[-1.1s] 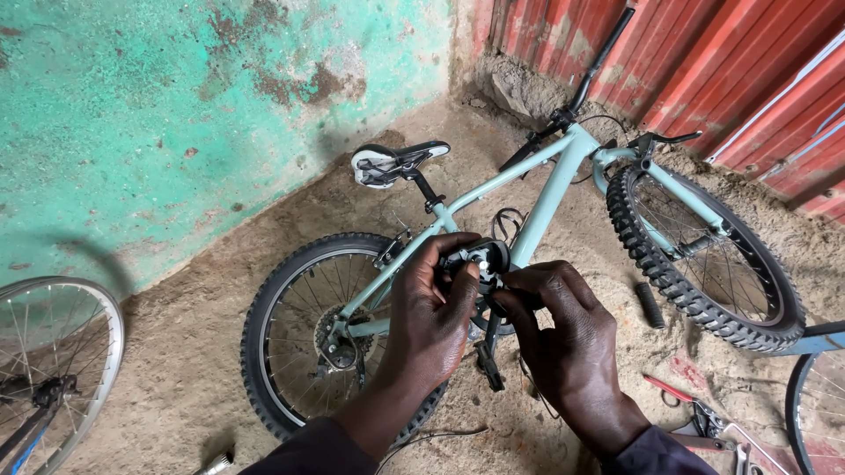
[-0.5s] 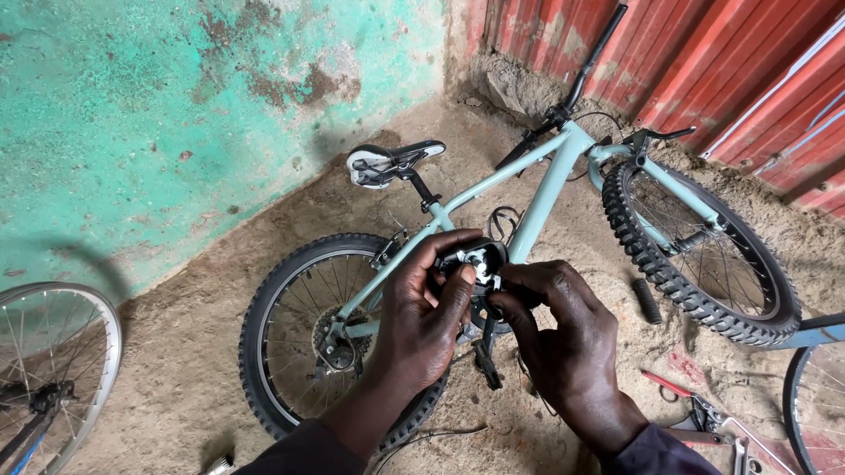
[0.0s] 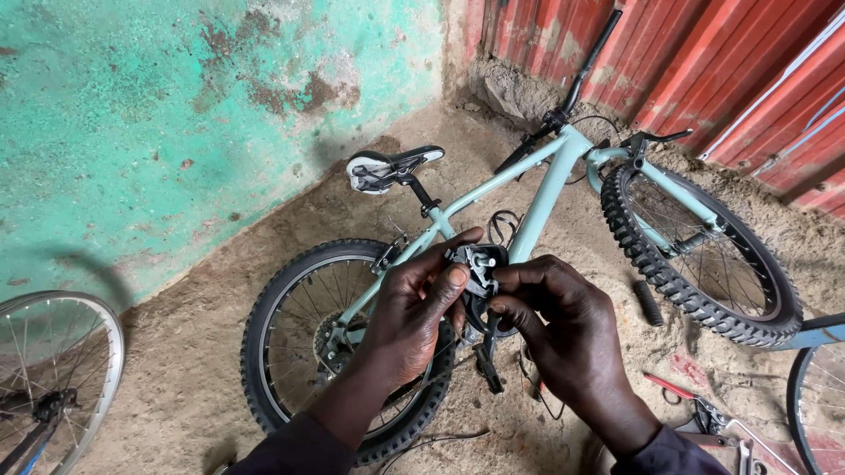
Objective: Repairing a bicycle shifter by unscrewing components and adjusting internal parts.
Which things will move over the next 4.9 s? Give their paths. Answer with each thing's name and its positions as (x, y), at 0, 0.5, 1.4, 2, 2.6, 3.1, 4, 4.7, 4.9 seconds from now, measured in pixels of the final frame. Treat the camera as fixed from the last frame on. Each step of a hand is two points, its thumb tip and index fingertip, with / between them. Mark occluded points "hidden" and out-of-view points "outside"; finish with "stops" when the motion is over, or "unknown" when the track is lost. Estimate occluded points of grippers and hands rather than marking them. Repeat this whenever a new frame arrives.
black bicycle shifter body: (475, 269) (474, 269) (477, 273) (479, 283) (476, 289) (478, 287) (470, 270) stops
shifter lever with silver metal plate: (481, 274) (480, 276) (478, 277) (486, 286) (494, 290) (497, 290) (509, 276) (499, 274) (494, 272)
left hand: (465, 272)/(482, 238) (464, 271)/(479, 236) (469, 279)/(485, 246) (479, 298)/(485, 257) (501, 318)/(503, 265) (495, 314)/(498, 263) (459, 279)/(471, 246) stops
right hand: (500, 312)/(500, 285) (494, 318)/(498, 290) (500, 325)/(495, 290) (492, 331)/(490, 288) (498, 317)/(497, 306) (509, 311)/(513, 304) (517, 290)/(508, 285) (508, 293)/(522, 286) (500, 301)/(514, 277)

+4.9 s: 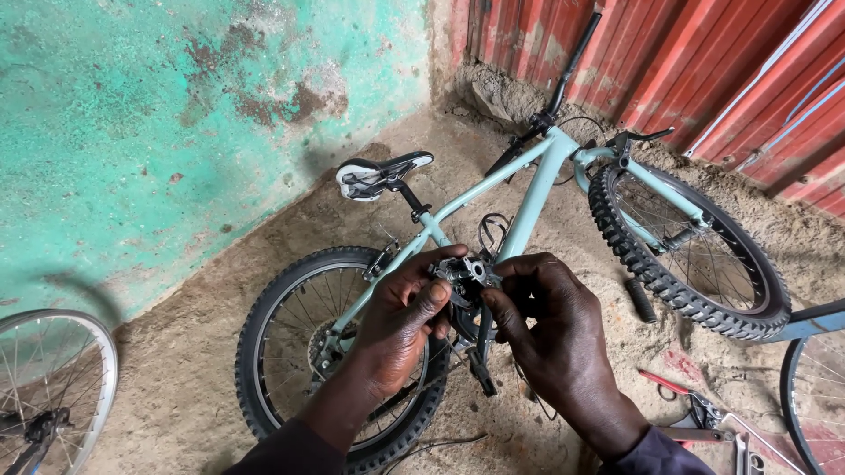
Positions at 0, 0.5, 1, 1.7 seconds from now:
shifter lever with silver metal plate: (479, 276) (471, 279) (469, 281) (461, 281)
right hand: (485, 305)/(498, 281) (480, 309)/(488, 299) (481, 314)/(485, 304) (467, 329)/(477, 298)

